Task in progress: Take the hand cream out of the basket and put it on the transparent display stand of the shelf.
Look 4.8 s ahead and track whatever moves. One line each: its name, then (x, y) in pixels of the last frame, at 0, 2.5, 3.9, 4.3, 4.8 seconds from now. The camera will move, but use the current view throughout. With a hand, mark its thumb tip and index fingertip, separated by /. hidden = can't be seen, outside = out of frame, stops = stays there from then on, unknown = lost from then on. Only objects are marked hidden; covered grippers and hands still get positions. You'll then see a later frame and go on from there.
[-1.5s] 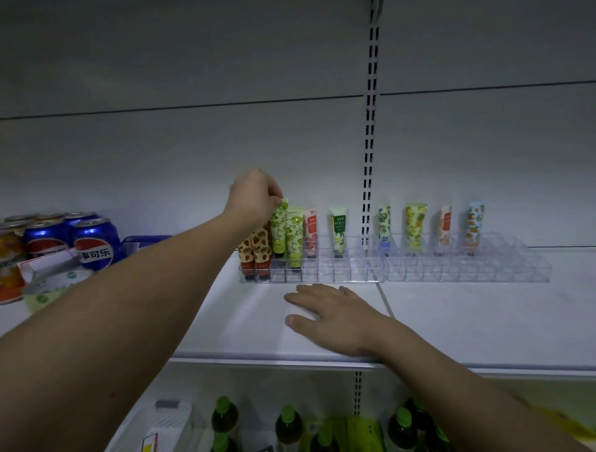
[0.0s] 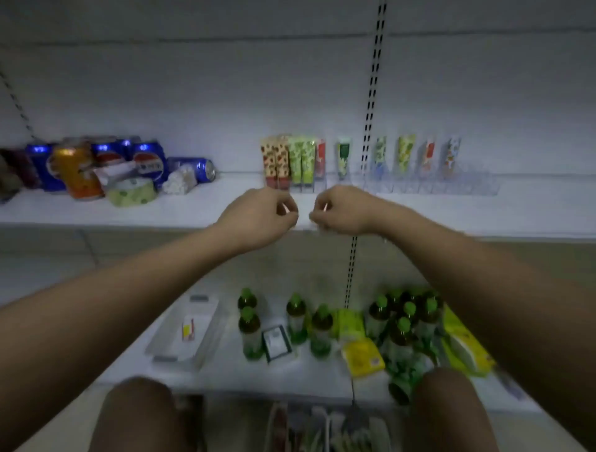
green floral hand cream tube: hidden outside (255, 201) (270, 166) (291, 159)
green floral hand cream tube: hidden (301, 435) (292, 229) (315, 174) (326, 163)
left hand: (296, 211)/(298, 213) outside (249, 195)/(248, 173) (264, 141)/(265, 139) (286, 134)/(283, 125)
right hand: (308, 212)/(315, 221) (294, 451)/outside (303, 206)/(301, 213) (318, 149)/(315, 154) (327, 139)/(325, 141)

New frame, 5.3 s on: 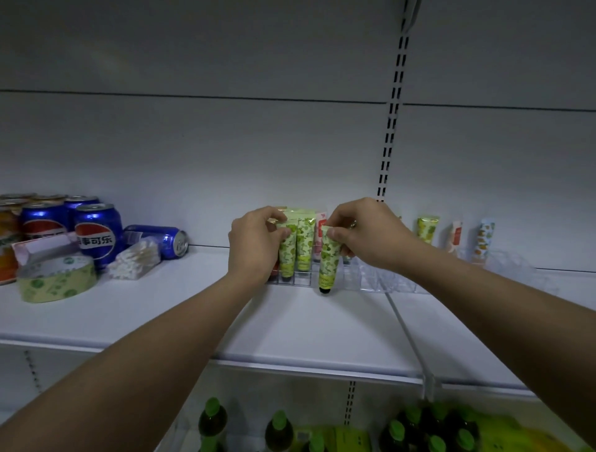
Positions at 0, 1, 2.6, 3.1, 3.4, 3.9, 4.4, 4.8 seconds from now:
green floral hand cream tube: (329, 259) (309, 237) (303, 252) stops
left hand: (288, 226)/(285, 218) (280, 315)/(277, 291) outside outside outside outside outside outside
right hand: (328, 226)/(325, 228) (310, 206)/(306, 210) outside outside unknown

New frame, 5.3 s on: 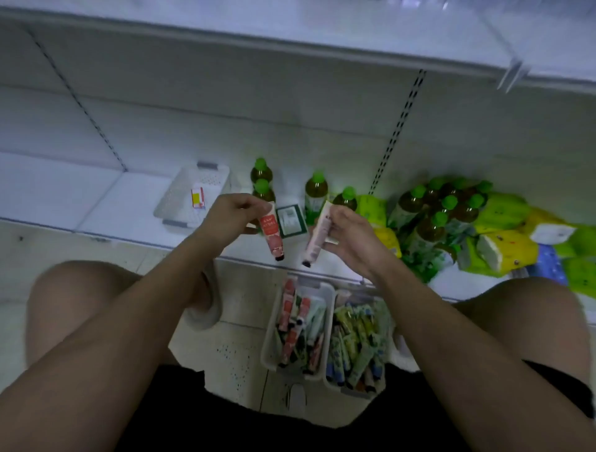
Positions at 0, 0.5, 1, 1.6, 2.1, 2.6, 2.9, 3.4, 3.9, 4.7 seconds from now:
pink hand cream tube: (271, 231) (294, 99) outside outside outside outside outside outside outside outside
pink hand cream tube: (318, 235) (370, 123) outside outside outside outside outside outside stops
left hand: (268, 207)/(269, 211) (295, 16)/(293, 33) unknown
right hand: (330, 209)/(321, 212) (367, 36)/(332, 79) outside outside outside outside outside outside (400, 10)/outside (399, 12)/outside

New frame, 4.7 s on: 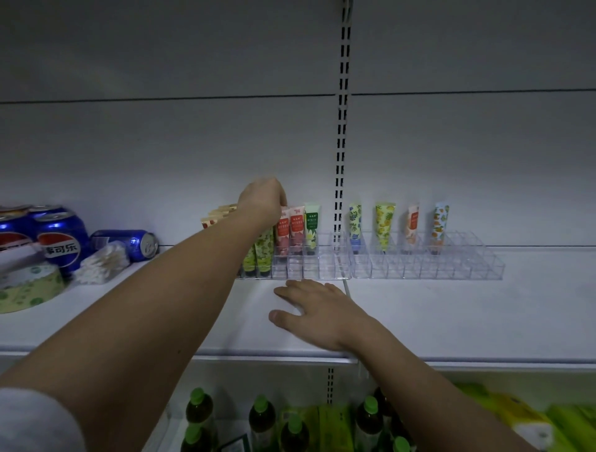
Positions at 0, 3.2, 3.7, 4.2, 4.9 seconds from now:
pink hand cream tube: hidden outside outside outside (191, 299)
pink hand cream tube: hidden outside outside outside (309, 290)
left hand: (279, 205)/(283, 200) outside outside (182, 439)/outside (226, 215)/(223, 223)
right hand: (272, 311)/(274, 285) outside outside outside (288, 246)/(295, 254)

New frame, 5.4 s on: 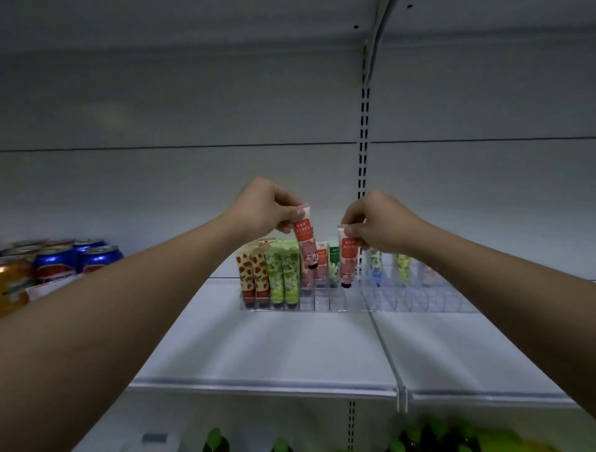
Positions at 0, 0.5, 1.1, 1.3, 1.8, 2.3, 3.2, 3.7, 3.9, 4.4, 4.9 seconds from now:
pink hand cream tube: (305, 237) (307, 237) (304, 236) (307, 242) (306, 258) (306, 270) stops
pink hand cream tube: (347, 256) (325, 254) (321, 265) stops
left hand: (303, 213)/(304, 212) (305, 213)/(307, 213) (306, 211)/(307, 212) (311, 215)/(310, 213) (310, 232)/(310, 228) (310, 247)/(310, 240) outside outside outside outside outside
right hand: (343, 228)/(343, 233) (326, 230)/(323, 230) (330, 239)/(327, 238) (318, 286)/(323, 294) (311, 343)/(309, 317) (312, 343)/(310, 317) (295, 440)/outside outside outside outside outside

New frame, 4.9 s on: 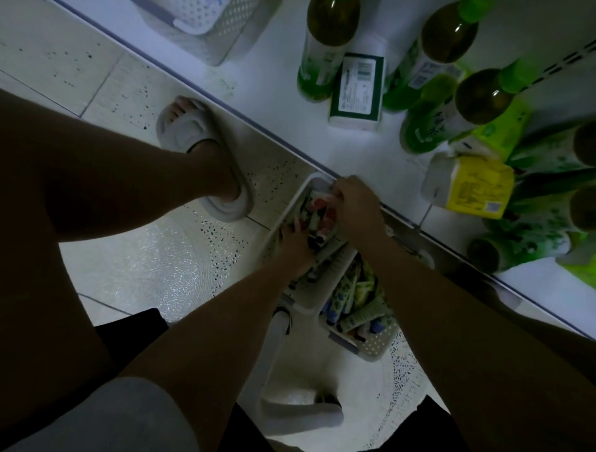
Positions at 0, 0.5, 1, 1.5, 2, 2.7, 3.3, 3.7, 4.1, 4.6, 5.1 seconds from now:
pink hand cream tube: (304, 221) (324, 233) (417, 215) hidden hidden hidden hidden hidden hidden hidden hidden
pink hand cream tube: (321, 202) (357, 214) (553, 192) hidden hidden hidden hidden hidden hidden hidden hidden
left hand: (314, 248)/(310, 228) (325, 248)/(329, 250) (429, 241)/(485, 179) unknown
right hand: (337, 195)/(330, 199) (380, 203)/(390, 213) outside unknown

